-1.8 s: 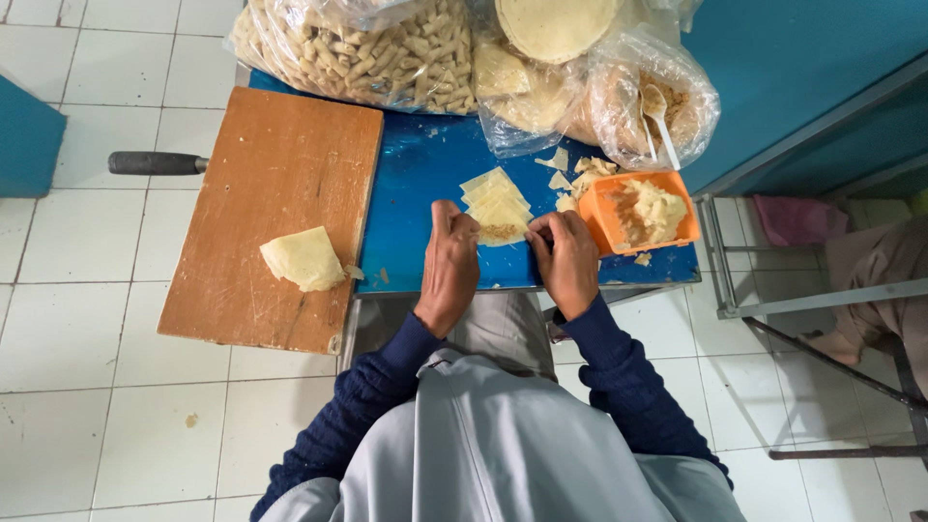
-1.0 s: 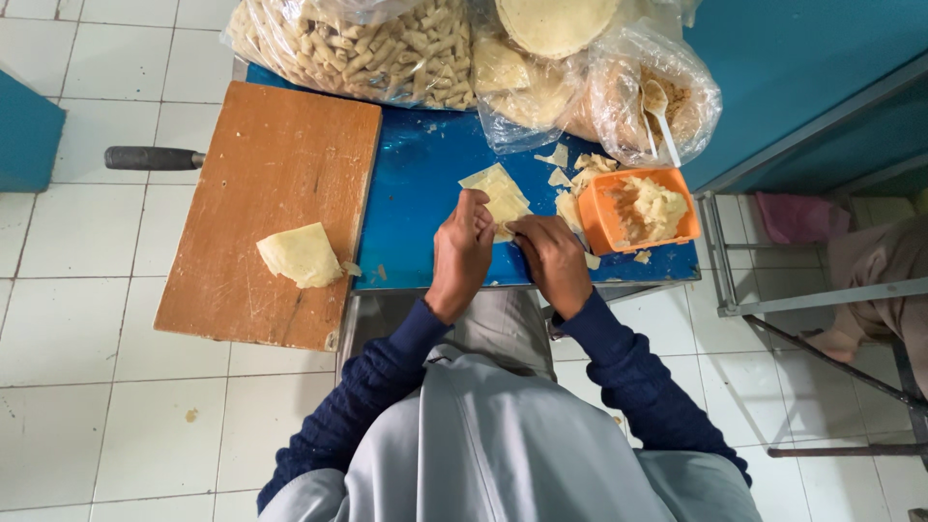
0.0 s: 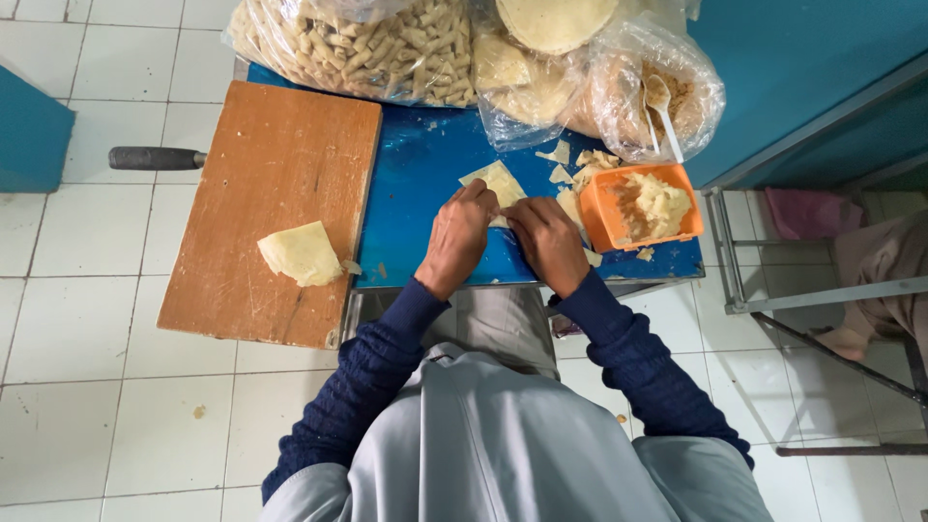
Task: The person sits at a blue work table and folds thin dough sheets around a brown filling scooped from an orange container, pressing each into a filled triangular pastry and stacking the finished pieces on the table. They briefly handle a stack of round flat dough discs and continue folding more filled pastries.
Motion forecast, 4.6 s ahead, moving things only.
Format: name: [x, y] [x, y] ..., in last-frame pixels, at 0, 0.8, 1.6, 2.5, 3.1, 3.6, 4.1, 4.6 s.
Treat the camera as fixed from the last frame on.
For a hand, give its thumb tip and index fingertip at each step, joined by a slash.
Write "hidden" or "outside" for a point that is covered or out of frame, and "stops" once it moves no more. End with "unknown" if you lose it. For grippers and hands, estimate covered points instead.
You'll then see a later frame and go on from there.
thin dough wrapper with filling: [502, 203] [501, 208] [510, 226] [534, 254] [536, 251] [533, 254] stops
left hand: [488, 208]/[490, 211] [476, 211]/[484, 200] [467, 216]/[482, 195] [519, 255]/[512, 251] [521, 251]/[525, 250] [525, 265]/[525, 255] stops
right hand: [512, 221]/[506, 210] [515, 228]/[519, 222] [531, 254]/[526, 248] [542, 274]/[547, 259] [550, 256]/[550, 252] [537, 263]/[540, 255] stops

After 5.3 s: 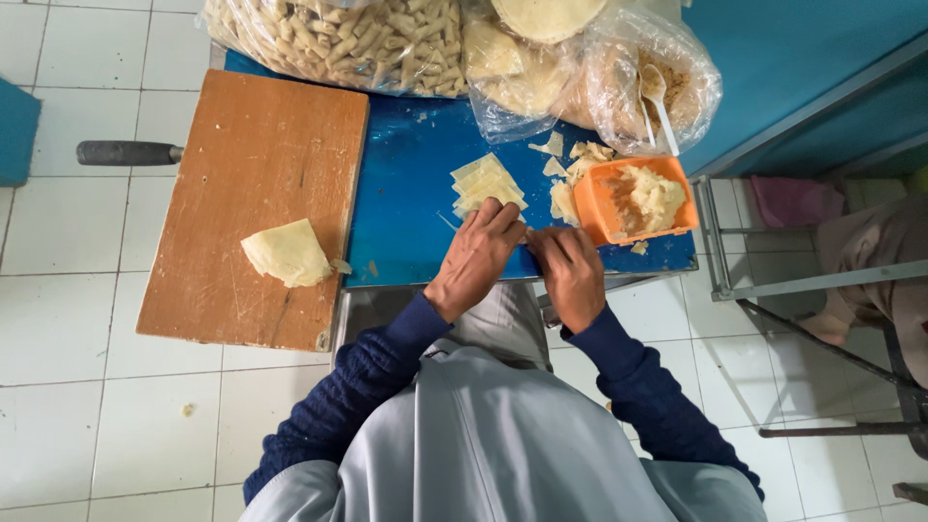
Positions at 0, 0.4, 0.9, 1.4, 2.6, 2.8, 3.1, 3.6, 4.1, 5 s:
white plastic spoon: [660, 104] [660, 104] [660, 104] hidden [660, 125] [659, 127] [674, 119] [523, 188] [488, 229] [500, 219]
thin dough wrapper with filling: [526, 235] [522, 221] [525, 166] hidden hidden hidden hidden hidden hidden hidden
small stack of cut dough sheets: [487, 184] [487, 184] [487, 184] [487, 184] [487, 184] [515, 209] [514, 193] [462, 205] stops
left hand: [510, 242]/[518, 232] [462, 188]/[449, 160] [470, 176]/[459, 166] [482, 174]/[477, 168] [468, 176]/[475, 151] [501, 157]/[502, 141] [495, 153]/[491, 142] [442, 212]/[423, 178] [444, 241]/[435, 216] [452, 231]/[448, 226]
right hand: [541, 246]/[531, 229] [542, 232]/[537, 219] [548, 168]/[534, 176] outside [672, 131]/[670, 126] [677, 136]/[672, 128] [695, 139]/[688, 127] [561, 209]/[547, 195] [527, 238]/[509, 227] [541, 227]/[529, 215]

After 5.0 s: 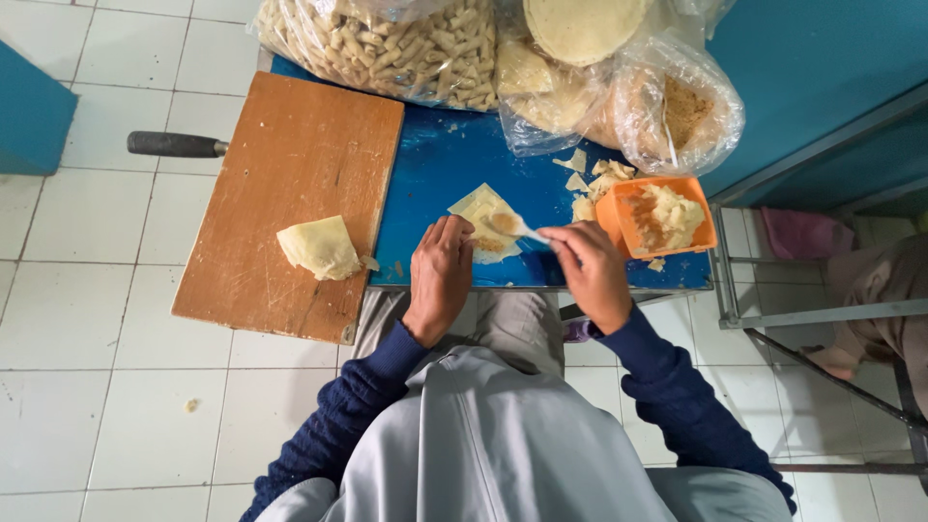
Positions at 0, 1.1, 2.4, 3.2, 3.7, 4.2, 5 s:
white plastic spoon: [519, 229] [678, 136] stops
thin dough wrapper with filling: [490, 235] [493, 229] [491, 231] [489, 227] [486, 221] [482, 211] hidden
left hand: [470, 239]/[467, 234] [479, 245]/[481, 230] [487, 244]/[484, 235] [484, 231]/[482, 222] [475, 234]/[470, 211] [474, 235]/[460, 221] [480, 236]/[471, 231]
right hand: [557, 239]/[547, 227] [516, 265]/[517, 252] [498, 244]/[496, 233] [499, 235]/[497, 225] [514, 242]/[495, 213] [496, 222]/[485, 196] outside

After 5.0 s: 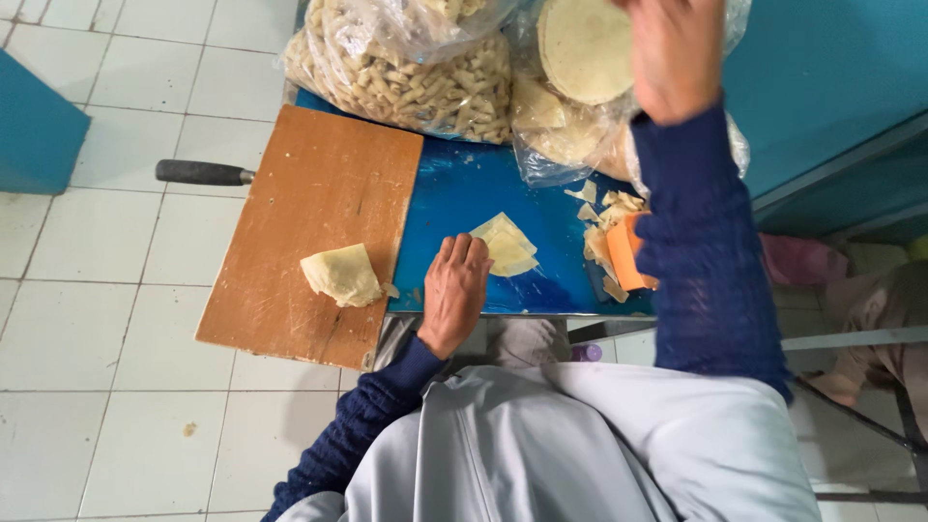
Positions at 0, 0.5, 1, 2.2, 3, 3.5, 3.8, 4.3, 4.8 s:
white plastic spoon: [678, 168] [675, 167] [680, 164] [515, 255] [695, 185] [687, 174] stops
left hand: [490, 261]/[481, 256] [479, 263]/[482, 252] [479, 264]/[482, 243] [482, 258]/[485, 232] [487, 269]/[489, 248] stops
right hand: outside/[652, 20] [682, 195]/[693, 184] [694, 187]/[692, 171] [561, 280]/[539, 258] [727, 218]/[714, 201] [536, 278]/[538, 265] [509, 275]/[515, 251] [511, 251]/[513, 244] [504, 257]/[504, 247]

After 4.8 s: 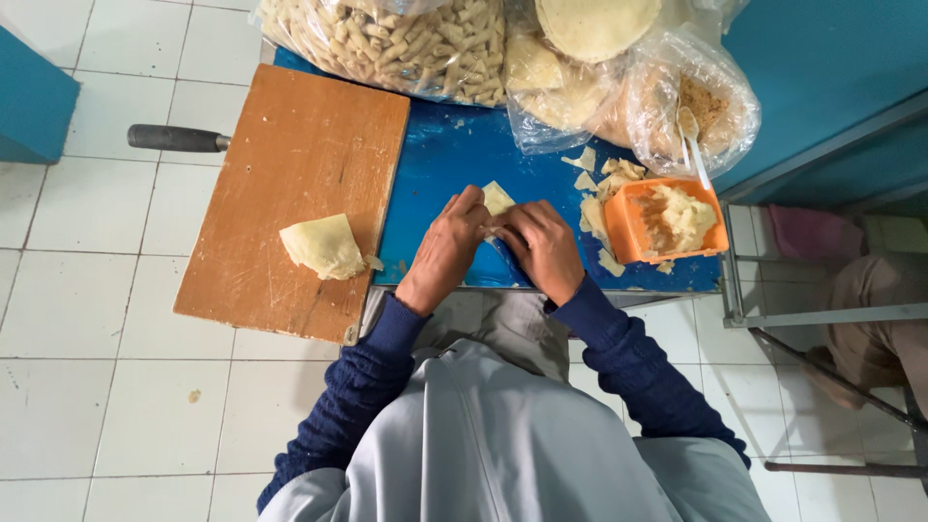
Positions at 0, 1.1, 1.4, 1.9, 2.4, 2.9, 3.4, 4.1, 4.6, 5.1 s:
white plastic spoon: [693, 141] [693, 141] [693, 141] [693, 141] [688, 137] [684, 135] [689, 147] [539, 216] [501, 240] [544, 216]
thin dough wrapper with filling: [494, 220] [491, 216] [487, 199] [502, 176] hidden hidden hidden hidden hidden hidden
thin dough wrapper with filling: hidden hidden hidden hidden [496, 212] [496, 212] [503, 203] [484, 234] stops
small stack of cut dough sheets: [497, 199] [497, 199] [497, 199] [497, 199] [497, 199] [497, 199] [509, 205] [483, 226] stops
left hand: [489, 230]/[484, 224] [480, 222]/[482, 208] [479, 237]/[483, 211] [479, 247]/[490, 221] [474, 237]/[484, 215] [466, 214]/[455, 208] [494, 200]/[486, 197] [457, 235]/[445, 214] [456, 245]/[450, 220] [457, 232]/[458, 222]
right hand: [499, 229]/[500, 219] [512, 236]/[499, 208] [513, 209]/[492, 177] [504, 169]/[499, 143] outside [692, 166]/[701, 149] [703, 162]/[699, 149] [573, 239]/[562, 223] [544, 265]/[524, 243] [585, 244]/[573, 223]

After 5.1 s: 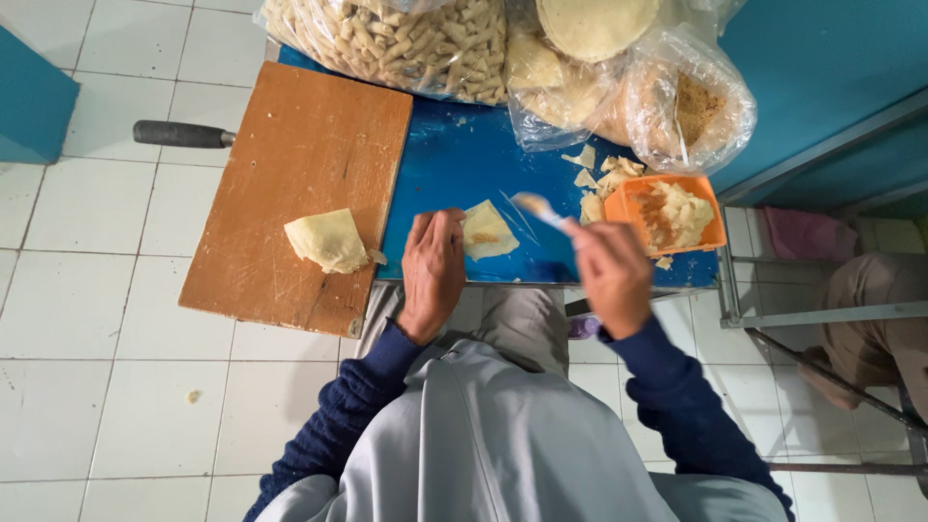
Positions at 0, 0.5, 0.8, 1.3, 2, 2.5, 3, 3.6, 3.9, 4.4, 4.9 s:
white plastic spoon: [545, 213] [692, 137] [692, 137] [692, 137] [692, 137] [692, 137] [692, 137] [692, 137] [692, 137] [692, 137] hidden
thin dough wrapper with filling: [487, 232] [487, 232] [485, 231] [485, 230] [485, 225] [483, 226] [482, 222] [481, 224] [481, 212] [500, 163] hidden
left hand: [458, 229]/[459, 219] [464, 242]/[461, 212] [462, 244]/[461, 211] [473, 240]/[472, 211] [474, 233]/[475, 233] [480, 242]/[478, 234] [477, 224]/[472, 224] [466, 261]/[473, 239] [466, 269]/[478, 241] stops
right hand: [585, 241]/[573, 220] [629, 178]/[626, 172] [515, 244]/[522, 235] [512, 241]/[506, 227] [500, 229]/[496, 223] [493, 239]/[492, 230] [491, 226]/[489, 221] [505, 245]/[489, 220] [510, 221]/[483, 186] [505, 161]/[497, 137] outside

